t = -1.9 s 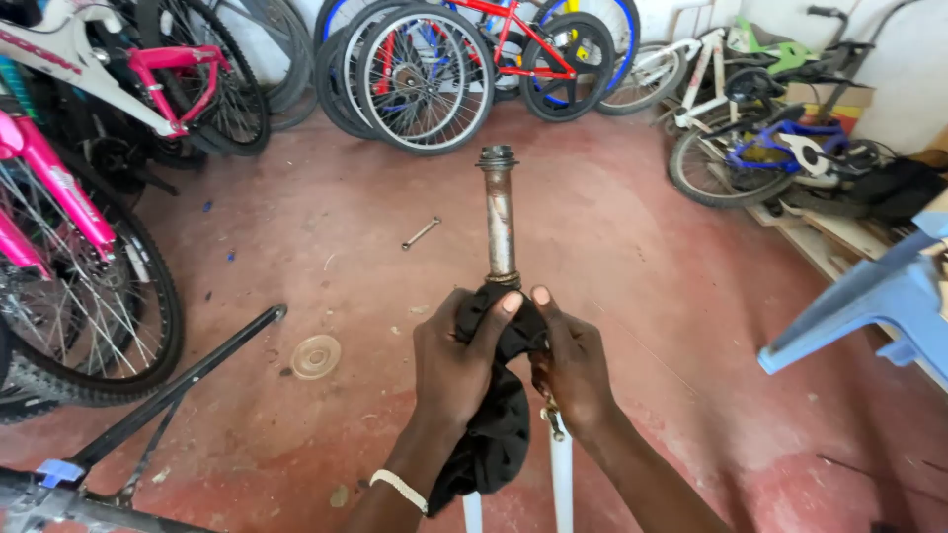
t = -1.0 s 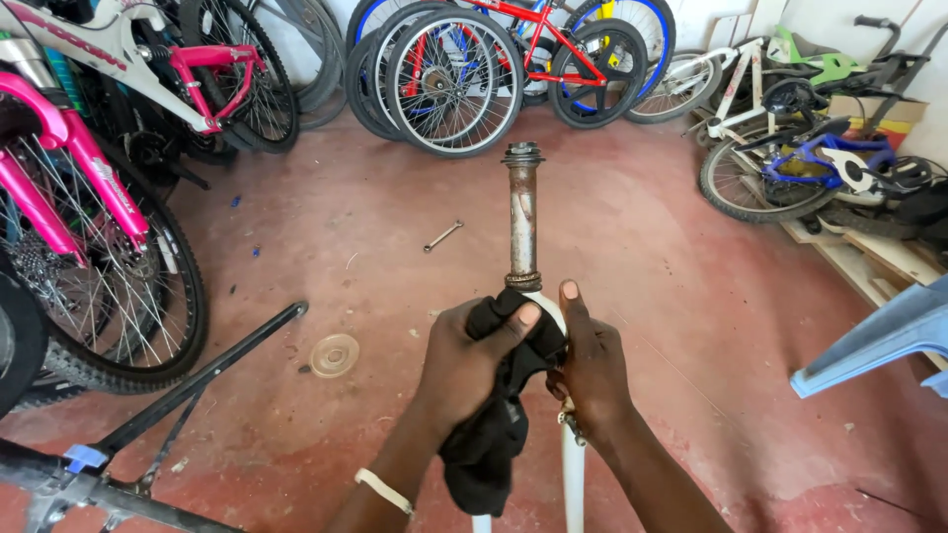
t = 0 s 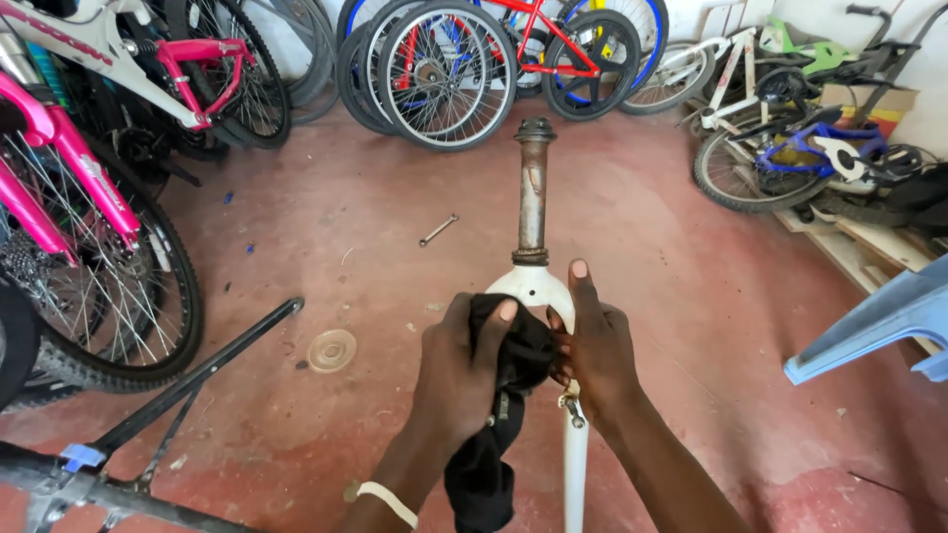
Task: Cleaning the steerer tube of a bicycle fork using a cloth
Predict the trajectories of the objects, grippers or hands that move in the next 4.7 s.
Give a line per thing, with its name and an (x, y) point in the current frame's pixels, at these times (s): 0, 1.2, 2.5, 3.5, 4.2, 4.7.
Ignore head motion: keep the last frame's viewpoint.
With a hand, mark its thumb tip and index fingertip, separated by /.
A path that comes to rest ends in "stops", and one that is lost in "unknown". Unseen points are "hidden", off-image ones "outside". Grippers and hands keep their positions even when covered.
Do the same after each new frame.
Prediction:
white bicycle fork: (530, 284) (503, 309) (601, 261) (612, 261) (665, 258) (649, 271)
black cloth: (501, 400) (491, 395) (410, 324) (481, 364) (506, 438) (475, 413)
left hand: (507, 314)/(501, 321) (478, 308)/(487, 313) (381, 274)/(371, 280) (511, 340)/(495, 275) (493, 339)/(514, 318) (513, 357)/(526, 330)
right hand: (583, 264)/(560, 330) (548, 295)/(521, 360) (652, 277)/(607, 313) (664, 281)/(619, 312) (685, 299)/(676, 304) (693, 309)/(668, 316)

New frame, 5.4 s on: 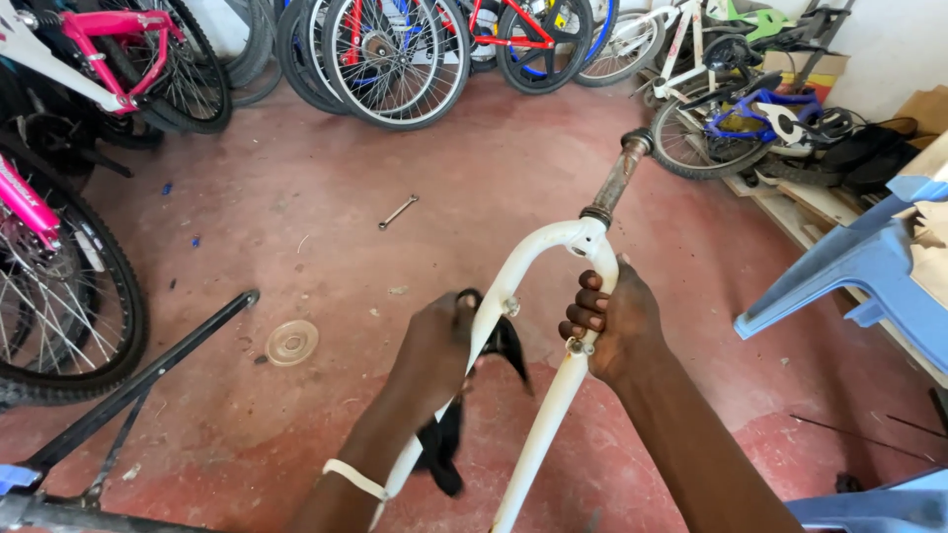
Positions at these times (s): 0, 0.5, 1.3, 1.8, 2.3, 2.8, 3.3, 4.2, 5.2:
white bicycle fork: (584, 237) (587, 246) (574, 235) (561, 234) (584, 228) (569, 222) (553, 235) (619, 215) (603, 216)
black cloth: (452, 407) (482, 322) (395, 368) (401, 362) (496, 382) (510, 366) (493, 361) (508, 381) (446, 372)
left hand: (470, 298)/(483, 327) (499, 342)/(506, 280) (492, 294)/(474, 298) (469, 281)/(474, 320) (495, 303)/(490, 313) (479, 291)/(485, 322) (472, 294)/(472, 320) (535, 324)/(545, 291) (533, 328)/(531, 338)
right hand: (631, 265)/(604, 282) (633, 279)/(606, 288) (637, 251)/(583, 277) (625, 244)/(560, 288) (642, 243)/(578, 283) (632, 233)/(569, 286) (606, 241)/(554, 288) (665, 245)/(607, 267) (652, 237)/(588, 267)

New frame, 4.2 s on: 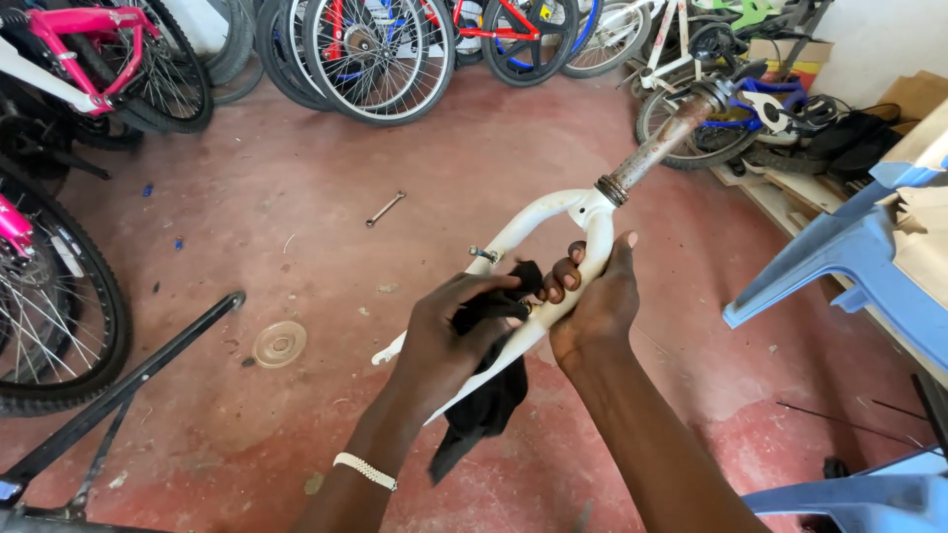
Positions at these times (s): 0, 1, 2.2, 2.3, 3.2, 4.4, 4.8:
white bicycle fork: (594, 207) (577, 209) (516, 232) (498, 242) (431, 285) (447, 253) (388, 238)
black cloth: (486, 378) (424, 371) (453, 323) (456, 323) (438, 374) (433, 370) (416, 344)
left hand: (512, 319)/(521, 285) (511, 323)/(509, 333) (443, 255)/(444, 214) (453, 257)/(455, 214) (436, 264)/(412, 234) (426, 259)/(443, 271) (361, 249)/(385, 267)
right hand: (641, 236)/(583, 260) (626, 229)/(564, 260) (566, 228)/(520, 280) (538, 232)/(496, 294) (469, 270)/(451, 342) (497, 248)/(477, 250) (431, 339)/(435, 326)

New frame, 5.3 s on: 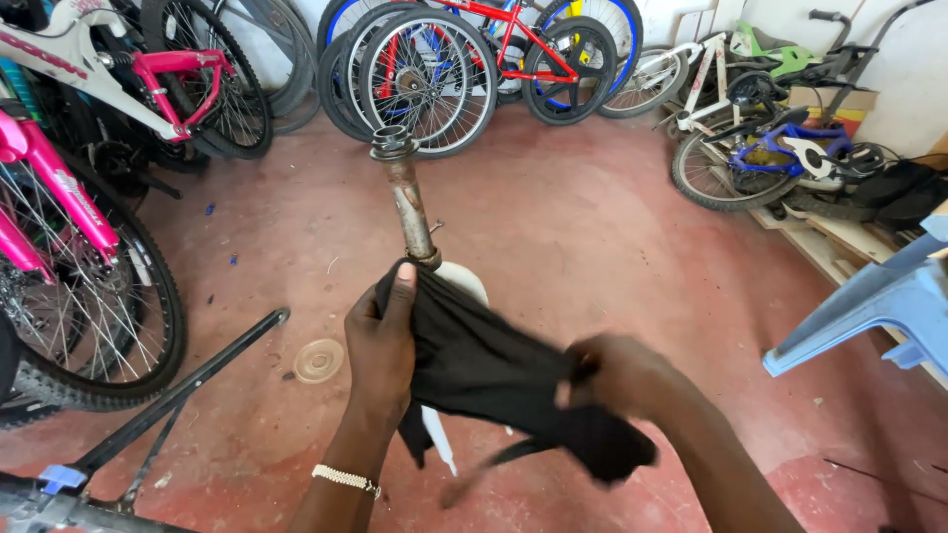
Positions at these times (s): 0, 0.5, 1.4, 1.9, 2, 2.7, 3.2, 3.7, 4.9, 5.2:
white bicycle fork: (444, 281) (472, 303) (483, 319) (503, 336) (499, 330) (504, 329) (516, 326) (525, 325) (496, 359) (508, 386)
black cloth: (496, 373) (479, 361) (482, 383) (508, 376) (501, 375) (497, 389) (517, 359) (495, 354) (573, 431) (593, 427)
left hand: (404, 264)/(408, 320) (390, 275)/(426, 324) (411, 290)/(449, 333) (455, 293)/(475, 360) (448, 288)/(466, 358) (459, 303)/(479, 347) (479, 311)/(486, 338) (438, 297)/(472, 296) (501, 353)/(490, 362) (493, 360)/(495, 390)
right hand: (571, 401)/(566, 382) (542, 317)/(543, 283) (488, 350)/(503, 299) (541, 293)/(523, 334) (539, 303)/(515, 313) (501, 306)/(508, 346) (566, 290)/(555, 338) (570, 298)/(557, 351) (556, 348)/(548, 361) (548, 328)/(534, 343)

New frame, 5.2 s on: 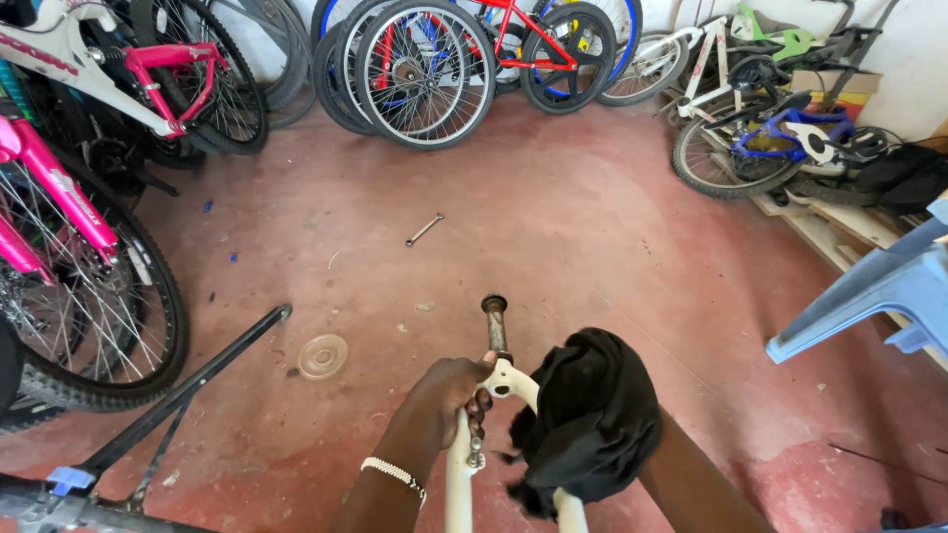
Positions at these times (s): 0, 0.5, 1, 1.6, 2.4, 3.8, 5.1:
white bicycle fork: (504, 379) (513, 325) (494, 327) (490, 274) (431, 217) (436, 215) (436, 229)
black cloth: (590, 417) (544, 419) (522, 374) (496, 333) (620, 282) (518, 347) (583, 309)
left hand: (488, 353)/(490, 383) (491, 324)/(456, 310) (432, 290)/(494, 335) (430, 247)/(441, 264) (391, 183)/(416, 198) (463, 194)/(475, 191) (474, 200)/(462, 214)
right hand: (542, 320)/(529, 336) (530, 317)/(515, 323) (522, 355)/(514, 320) (550, 313)/(544, 301) (635, 258)/(607, 264) (480, 269)/(471, 284) (609, 207)/(620, 246)

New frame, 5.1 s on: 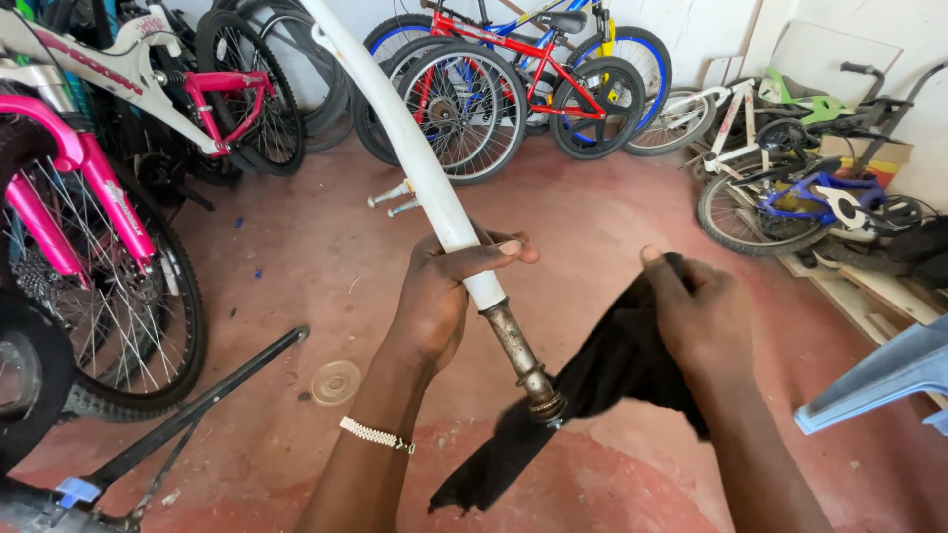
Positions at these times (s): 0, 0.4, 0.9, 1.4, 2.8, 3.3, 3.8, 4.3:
white bicycle fork: (477, 275) (476, 268) (484, 271) (511, 268) (480, 289) (495, 299) (498, 301) (488, 299)
black cloth: (615, 363) (527, 387) (476, 429) (503, 407) (497, 389) (497, 406) (508, 417) (528, 394)
left hand: (518, 251)/(503, 262) (524, 241)/(527, 244) (493, 223)/(501, 261) (526, 216)/(538, 261) (501, 217)/(474, 276) (510, 224)/(478, 282) (496, 231)/(454, 289) (485, 220)/(458, 281)
right hand: (648, 261)/(656, 300) (509, 332)/(499, 307) (497, 332)/(510, 341) (525, 325)/(524, 347) (520, 346)/(496, 319) (527, 320)/(520, 322) (527, 341)/(511, 339) (549, 339)/(530, 320)

